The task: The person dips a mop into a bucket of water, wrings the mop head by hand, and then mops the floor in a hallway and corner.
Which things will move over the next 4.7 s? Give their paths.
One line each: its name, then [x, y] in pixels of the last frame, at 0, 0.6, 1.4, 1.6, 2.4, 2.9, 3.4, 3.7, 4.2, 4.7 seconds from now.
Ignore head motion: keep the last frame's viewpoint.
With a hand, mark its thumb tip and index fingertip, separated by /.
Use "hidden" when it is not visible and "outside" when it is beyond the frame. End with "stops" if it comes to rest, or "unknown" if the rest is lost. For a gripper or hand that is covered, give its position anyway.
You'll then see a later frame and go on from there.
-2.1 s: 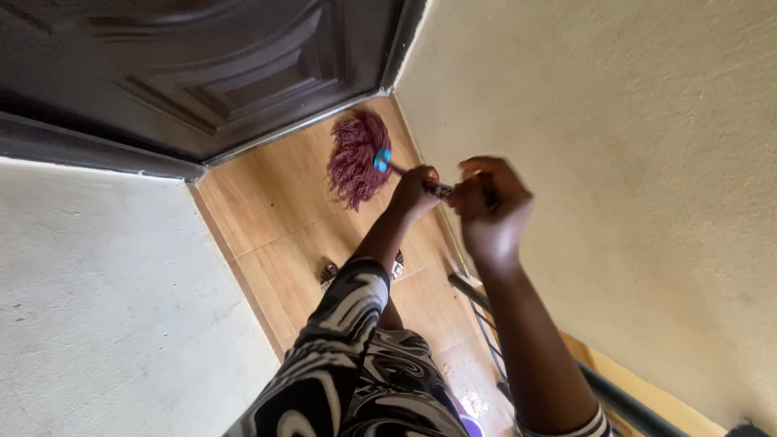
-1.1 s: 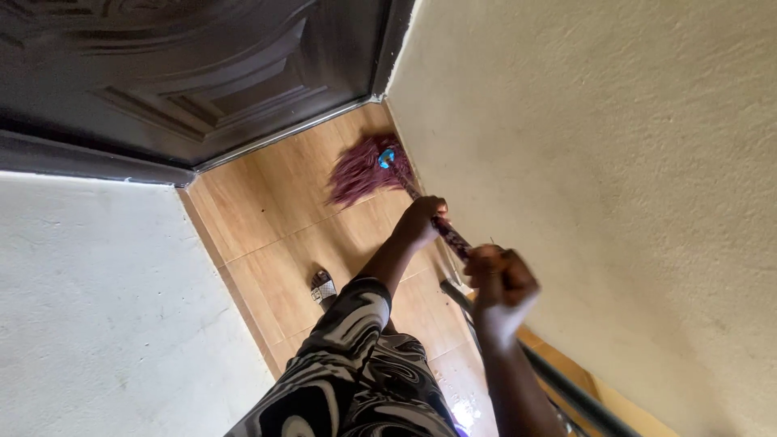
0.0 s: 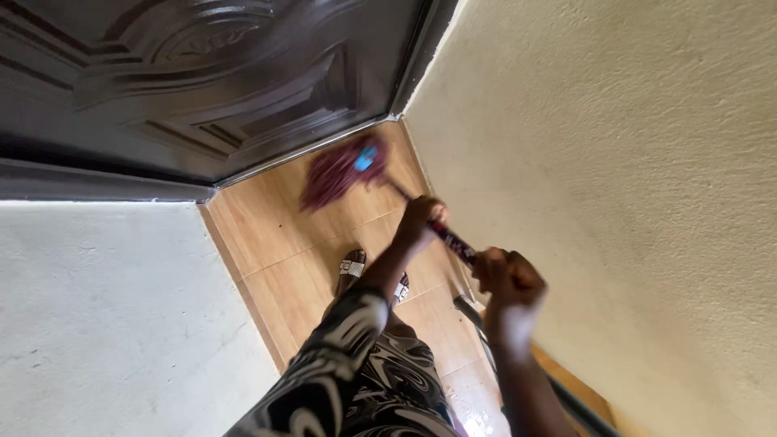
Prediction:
maroon string mop with patterned handle: [368, 160] [276, 189] [404, 135] [408, 149] [428, 157] [334, 200] [288, 199] [392, 147] [365, 207] [302, 262]
left hand: [436, 219]/[437, 213] [378, 214]/[366, 209] [441, 201]/[450, 192] [454, 226]/[440, 213] [460, 207]/[453, 206] [448, 246]/[438, 241] [375, 218]/[371, 211] [418, 192]/[412, 190] [432, 210]/[417, 202] [386, 239]/[377, 222]
right hand: [490, 251]/[484, 279] [444, 187]/[428, 202] [466, 233]/[473, 251] [464, 221]/[475, 249] [501, 212]/[516, 256] [583, 229]/[564, 256] [436, 222]/[435, 248] [417, 216]/[423, 240] [502, 160]/[499, 201] [368, 222]/[388, 241]

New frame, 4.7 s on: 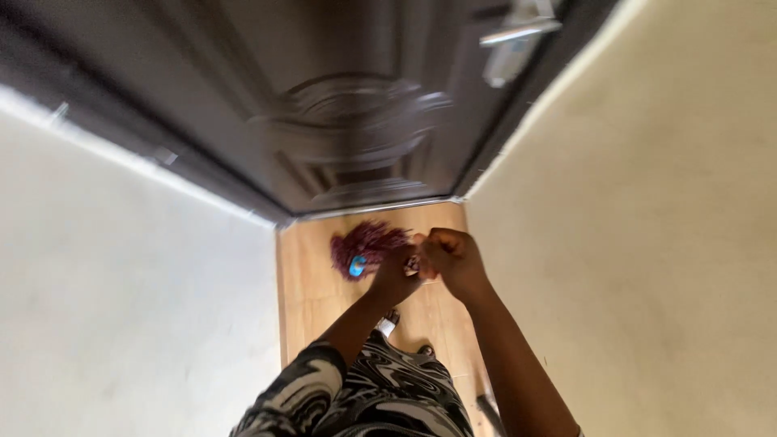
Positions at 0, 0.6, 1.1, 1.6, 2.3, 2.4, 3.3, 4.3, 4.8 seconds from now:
maroon string mop with patterned handle: [358, 265] [346, 288] [272, 269] [236, 282] [332, 272] [367, 257] [284, 258] [294, 252] [330, 268]
left hand: [427, 274]/[423, 258] [413, 309]/[403, 306] [370, 330]/[359, 323] [324, 292]/[311, 295] [447, 304]/[444, 301] [463, 300]/[459, 295] [379, 297]/[367, 280] [373, 276]/[362, 272] [418, 292]/[411, 280]
right hand: [419, 240]/[430, 260] [422, 335]/[407, 302] [375, 368]/[369, 351] [317, 314]/[312, 309] [467, 334]/[459, 322] [467, 335]/[464, 324] [400, 331]/[391, 318] [396, 276]/[389, 270] [441, 287]/[435, 287]

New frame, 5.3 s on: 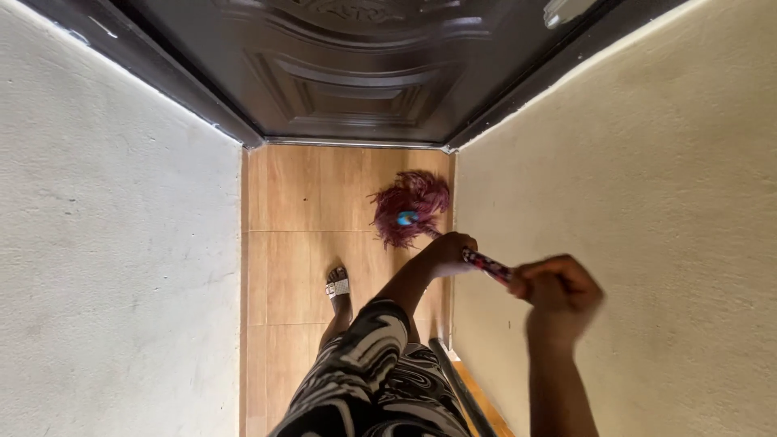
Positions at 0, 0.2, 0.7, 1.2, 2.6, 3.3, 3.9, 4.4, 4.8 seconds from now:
maroon string mop with patterned handle: [409, 220] [339, 224] [302, 184] [424, 193] [338, 212] [420, 240] [271, 226] [229, 232] [244, 226]
left hand: [477, 268]/[472, 258] [447, 262]/[440, 249] [391, 229]/[381, 221] [465, 258]/[451, 242] [411, 260]/[402, 248] [448, 298]/[451, 278] [356, 269]/[350, 257] [325, 291]/[319, 273] [331, 304]/[330, 279]
right hand: [542, 277]/[531, 274] [539, 271]/[536, 267] [440, 284]/[433, 287] [469, 279]/[462, 282] [423, 322]/[426, 328] [447, 316]/[456, 285] [399, 301]/[409, 271] [356, 329]/[362, 302] [344, 315]/[340, 308]

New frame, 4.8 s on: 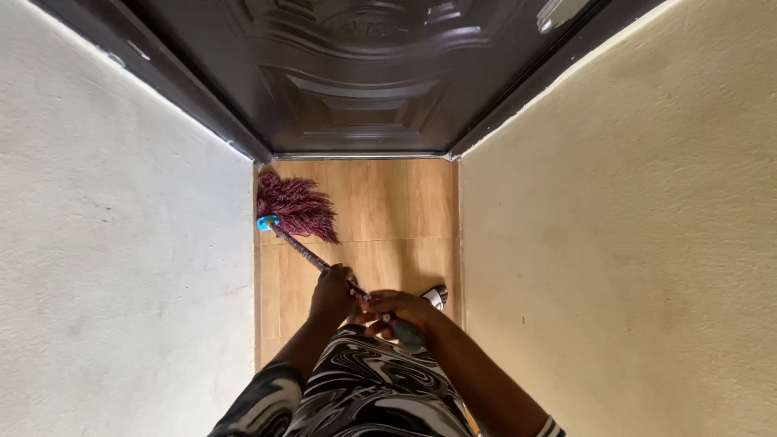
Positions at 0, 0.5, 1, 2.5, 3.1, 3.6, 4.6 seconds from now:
maroon string mop with patterned handle: [270, 223] [319, 187] [403, 158] [430, 187] [276, 191] [359, 228] [280, 174]
left hand: [353, 298]/[350, 274] [398, 265]/[400, 253] [458, 270]/[464, 258] [503, 268]/[496, 258] [357, 262]/[354, 253] [446, 280]/[444, 270] [364, 227]/[363, 222]
right hand: [369, 301]/[363, 298] [411, 293]/[405, 270] [477, 296]/[480, 279] [617, 271]/[620, 279] [404, 295]/[399, 294] [484, 319]/[479, 319] [395, 257]/[387, 249]

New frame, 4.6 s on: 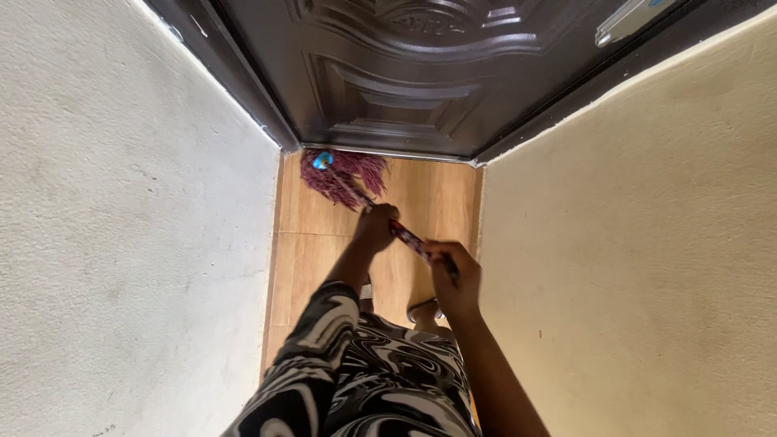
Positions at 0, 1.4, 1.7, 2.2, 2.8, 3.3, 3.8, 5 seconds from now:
maroon string mop with patterned handle: [325, 163] [460, 199] [446, 203] [391, 179] [312, 188] [291, 246] [377, 214] [416, 225]
left hand: [396, 224]/[396, 219] [491, 263]/[490, 255] [480, 279]/[482, 273] [449, 261]/[442, 250] [372, 244]/[362, 243] [357, 254]/[345, 261] [457, 254]/[456, 253] [480, 295]/[479, 284]
right hand: [438, 255]/[431, 247] [529, 268]/[513, 264] [498, 303]/[499, 282] [477, 295]/[483, 269] [385, 297]/[376, 266] [358, 265]/[367, 274] [523, 266]/[534, 301] [587, 305]/[587, 335]

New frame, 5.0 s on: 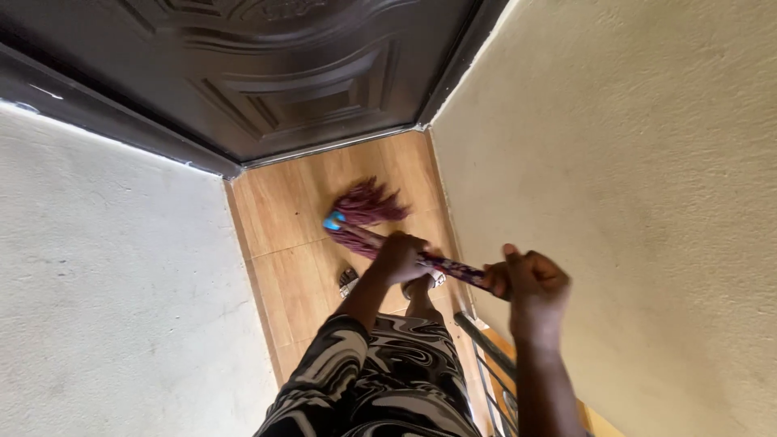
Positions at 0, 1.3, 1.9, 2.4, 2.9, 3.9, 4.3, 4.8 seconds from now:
maroon string mop with patterned handle: [336, 222] [366, 139] [438, 127] [439, 196] [455, 187] [239, 234] [366, 205] [409, 186]
left hand: [431, 266]/[429, 256] [441, 246]/[414, 210] [489, 241]/[477, 212] [500, 251]/[477, 241] [497, 235]/[494, 230] [345, 273]/[336, 265] [443, 257]/[443, 252] [466, 256]/[470, 251]
right hand: [509, 252]/[514, 283] [458, 282]/[448, 271] [507, 282]/[513, 260] [556, 201]/[554, 192] [550, 226]/[542, 217] [377, 298]/[377, 304] [474, 290]/[464, 292] [501, 304]/[503, 288]

